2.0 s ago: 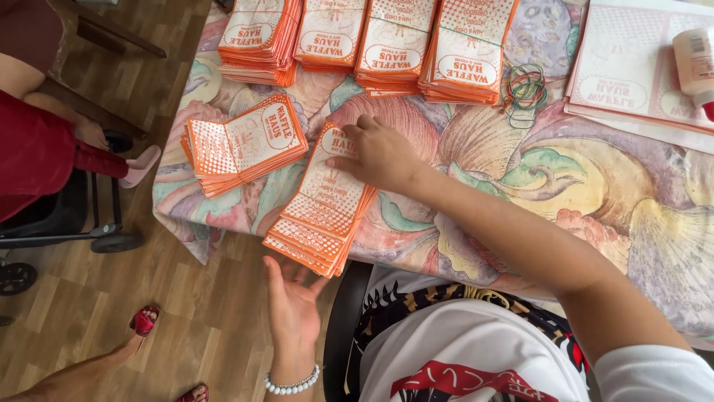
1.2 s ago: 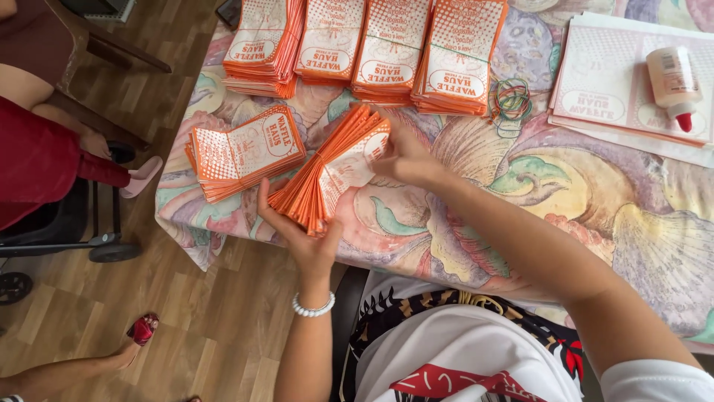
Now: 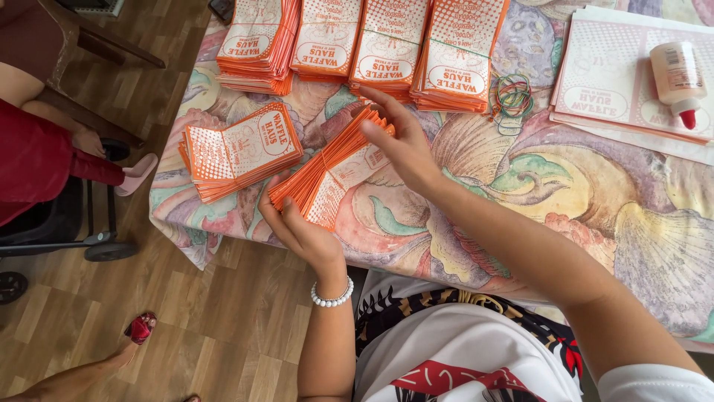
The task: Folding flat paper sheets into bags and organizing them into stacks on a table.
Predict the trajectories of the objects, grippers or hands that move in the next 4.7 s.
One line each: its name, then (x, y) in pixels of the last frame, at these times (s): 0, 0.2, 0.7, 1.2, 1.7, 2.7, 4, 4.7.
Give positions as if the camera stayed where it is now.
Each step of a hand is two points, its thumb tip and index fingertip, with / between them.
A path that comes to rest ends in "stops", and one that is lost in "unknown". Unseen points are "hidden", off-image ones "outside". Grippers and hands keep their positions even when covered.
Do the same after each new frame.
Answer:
banded bundle of orange Waffle Haus bags: (332, 170) (332, 168) (325, 173) (334, 163) (336, 195) (338, 180) stops
left hand: (285, 196)/(277, 177) (279, 199)/(261, 174) (348, 182)/(288, 164) (317, 181)/(292, 185) (302, 218)/(282, 206) (575, 88)/(567, 71) (582, 92)/(587, 94) (583, 101)/(579, 100)
right hand: (363, 126)/(361, 85) (354, 123)/(352, 98) (331, 167)/(322, 137) (375, 156)/(349, 91) (341, 137)/(325, 118) (599, 101)/(599, 95) (610, 100)/(602, 89) (609, 105)/(615, 89)

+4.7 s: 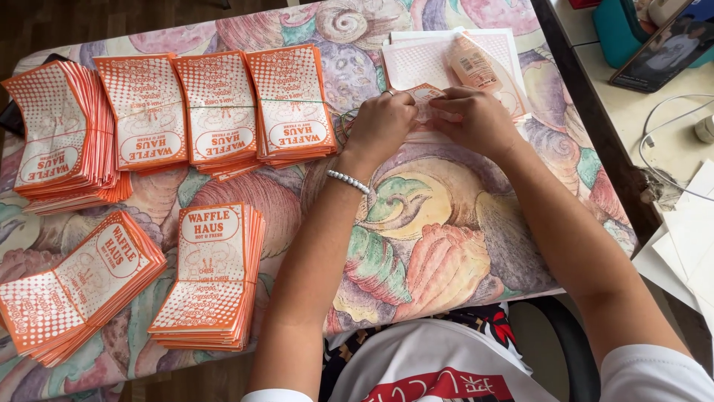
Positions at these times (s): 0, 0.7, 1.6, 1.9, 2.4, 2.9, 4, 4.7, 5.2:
thin batch of flat printed paper sheets: (452, 80) (449, 78) (448, 76) (448, 76) (443, 80) (444, 81) (413, 113) (400, 170) (412, 184)
left hand: (414, 120)/(412, 120) (411, 125)/(409, 118) (414, 115)/(401, 86) (414, 126)/(415, 115) (401, 122)/(404, 132) (403, 112)/(408, 122) (381, 109)/(381, 114) (323, 196)/(321, 185) (327, 204)/(329, 193)
right hand: (432, 122)/(431, 107) (424, 126)/(426, 119) (436, 102)/(437, 102) (441, 94)/(443, 94) (441, 97)/(441, 97) (439, 99)/(439, 98) (457, 91)/(452, 83) (436, 172)/(452, 144) (453, 185)/(496, 128)

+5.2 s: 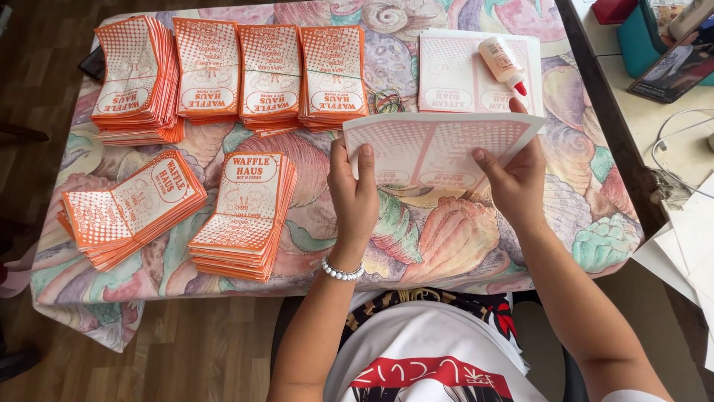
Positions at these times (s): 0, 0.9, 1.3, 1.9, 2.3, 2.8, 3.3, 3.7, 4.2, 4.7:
thin batch of flat printed paper sheets: (437, 150) (439, 147) (438, 148) (441, 145) (440, 142) (440, 142) (425, 145) (421, 153) (439, 209) (437, 214)
left hand: (365, 142)/(366, 136) (355, 155)/(364, 152) (357, 156)/(366, 152) (365, 156)/(371, 150) (362, 152)/(369, 148) (363, 152)/(369, 151) (364, 156)/(369, 163) (362, 157)/(368, 153) (384, 218)/(383, 219) (365, 177)/(373, 175)
right hand: (475, 149)/(519, 98) (480, 150)/(527, 100) (476, 149)/(526, 100) (474, 156)/(500, 118) (471, 154)/(489, 135) (470, 153)/(489, 136) (423, 131)/(434, 86) (415, 104)/(407, 105) (424, 151)/(426, 153) (402, 170)/(397, 164)

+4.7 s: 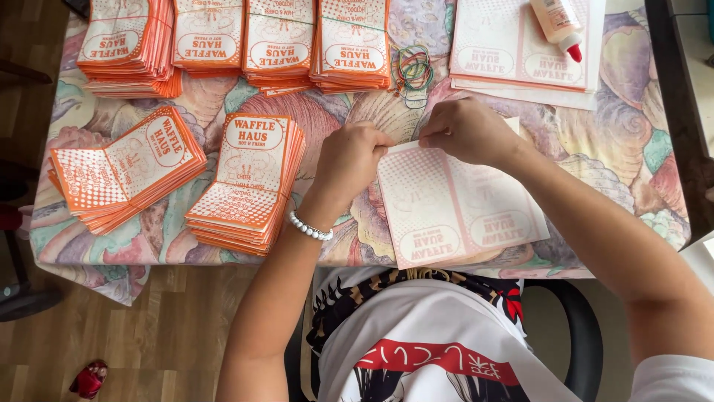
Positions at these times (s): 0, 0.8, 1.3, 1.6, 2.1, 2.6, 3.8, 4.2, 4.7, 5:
left hand: (382, 148)/(391, 146) (384, 153)/(394, 154) (386, 157)/(396, 156) (389, 159)/(391, 162) (388, 162)/(388, 166) (375, 165)/(375, 166) (406, 176)/(421, 143) (415, 173)/(428, 152) (425, 169)/(434, 148) (440, 170)/(450, 140)
right hand: (424, 142)/(419, 135) (443, 139)/(447, 150) (434, 151)/(445, 159) (440, 152)/(443, 156) (426, 156)/(430, 152) (425, 158)/(428, 150) (465, 146)/(474, 152) (479, 146)/(485, 146) (484, 143)/(493, 151) (491, 143)/(498, 146)

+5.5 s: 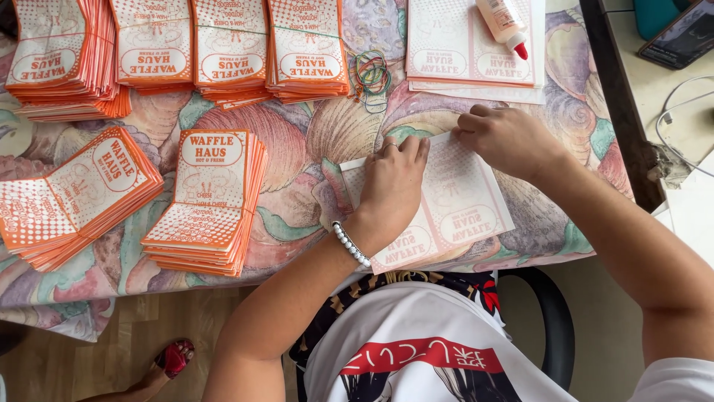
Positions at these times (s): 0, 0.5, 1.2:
left hand: (407, 176)/(423, 142) (410, 173)/(423, 141) (412, 151)/(415, 156)
right hand: (469, 138)/(478, 145) (482, 139)/(476, 133) (484, 134)/(472, 130)

